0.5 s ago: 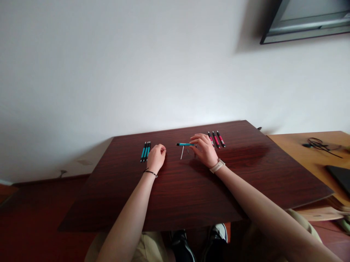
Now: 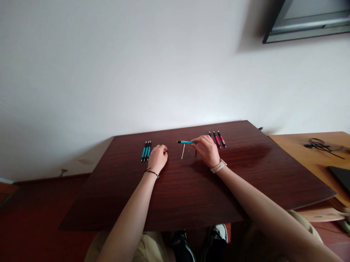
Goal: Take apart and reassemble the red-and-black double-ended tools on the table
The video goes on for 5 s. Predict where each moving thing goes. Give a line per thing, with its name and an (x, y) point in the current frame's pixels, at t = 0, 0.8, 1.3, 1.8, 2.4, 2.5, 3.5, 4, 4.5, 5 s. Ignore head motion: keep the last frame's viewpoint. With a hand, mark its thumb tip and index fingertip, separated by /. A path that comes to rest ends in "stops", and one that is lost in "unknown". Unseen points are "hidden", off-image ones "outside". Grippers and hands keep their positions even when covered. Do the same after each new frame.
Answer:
teal pen barrel with black end: (185, 143) (183, 143) (179, 149) (174, 144) (174, 148) (177, 149) (177, 148) (177, 150) (178, 149) (178, 147)
left hand: (165, 152)/(167, 152) (163, 151)/(167, 148) (176, 150)/(177, 147) (172, 147)/(172, 144) (171, 152)/(175, 148) (171, 153)/(176, 149) (175, 155)/(179, 155) (176, 155)/(178, 155) (177, 153)/(179, 151) (177, 154)/(183, 154)
right hand: (193, 145)/(192, 143) (189, 147)/(189, 151) (184, 152)/(184, 157) (186, 151)/(182, 155) (188, 149)/(185, 153) (188, 148)/(185, 152) unknown

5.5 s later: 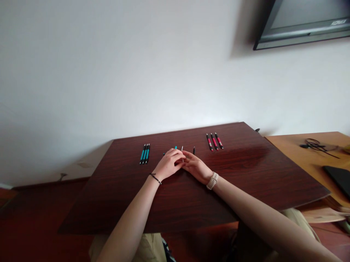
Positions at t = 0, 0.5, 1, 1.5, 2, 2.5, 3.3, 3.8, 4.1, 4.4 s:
small white plastic pen insert: hidden hidden hidden (167, 149) (151, 142) (160, 158) hidden hidden hidden hidden
left hand: (183, 163)/(186, 161) (181, 162)/(184, 160) (180, 161)/(182, 162) (164, 150)/(165, 150) (151, 151)/(151, 152) (160, 153)/(160, 154) (167, 143)/(169, 146) (163, 152)/(166, 152) (165, 156)/(167, 155) (164, 155)/(167, 155)
right hand: (185, 166)/(182, 153) (183, 166)/(183, 151) (182, 163)/(182, 150) (184, 158)/(183, 150) (182, 160)/(180, 153) stops

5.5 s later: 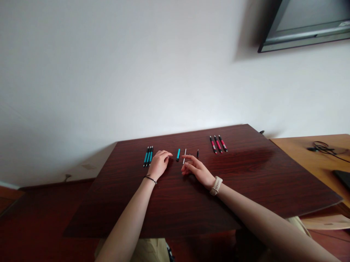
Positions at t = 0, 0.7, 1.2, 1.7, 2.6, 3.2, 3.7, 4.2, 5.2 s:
left hand: (167, 157)/(173, 157) (167, 159)/(175, 153) (166, 159)/(172, 153) (160, 161)/(162, 162) (163, 160)/(163, 162) (162, 158)/(163, 160) (163, 158)/(166, 159) (164, 159)/(168, 159) (193, 155)/(195, 153)
right hand: (185, 164)/(183, 158) (185, 164)/(182, 158) (185, 164)/(182, 158) (185, 164)/(182, 159) (185, 164)/(182, 159) (185, 165)/(182, 159) (185, 165)/(182, 159) (185, 165)/(182, 159) (195, 159)/(193, 157)

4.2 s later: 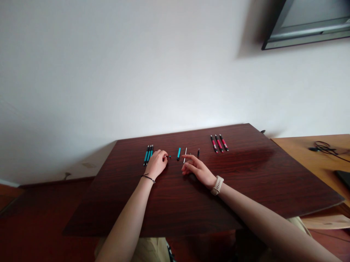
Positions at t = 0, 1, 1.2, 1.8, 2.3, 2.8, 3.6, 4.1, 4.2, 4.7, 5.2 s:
black pen grip section: (199, 153) (197, 153) (197, 154) (198, 156) (199, 159) (202, 158) (206, 149) (206, 149) (206, 150) stops
left hand: (164, 158)/(168, 157) (194, 154)/(196, 152) (195, 152)/(197, 153) (194, 154)/(191, 157) (195, 156)/(193, 160) (192, 154)/(190, 162) (197, 154)/(197, 154) (191, 153)/(192, 150) (185, 152)/(187, 150) (169, 165)/(175, 170) (181, 173)/(185, 180)
right hand: (185, 164)/(182, 158) (196, 158)/(193, 156) (194, 158)/(193, 156) (192, 160)/(198, 162) (197, 162)/(197, 161) (200, 159)/(200, 158) (207, 152)/(206, 145) (206, 153)/(205, 149) (206, 153)/(205, 149) (208, 155)/(208, 153) (197, 169)/(198, 172)

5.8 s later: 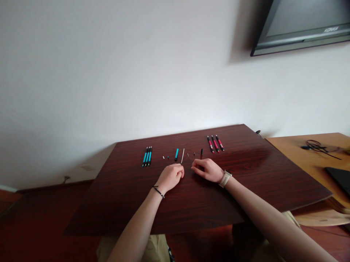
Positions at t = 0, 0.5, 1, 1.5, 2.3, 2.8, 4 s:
small white plastic pen insert: (164, 157) (163, 157) (166, 154) (171, 156) (165, 154) (187, 166) (192, 160)
left hand: (179, 172)/(182, 179) (161, 158)/(161, 155) (165, 154)/(166, 154) (170, 157)/(168, 157) (166, 156)/(164, 157) (185, 168)/(185, 169) (173, 162)/(175, 162)
right hand: (193, 169)/(194, 171) (193, 168)/(194, 171) (194, 168)/(195, 170) (193, 168)/(195, 170) (193, 168)/(195, 170) (191, 169)/(189, 166) (195, 161)/(194, 161)

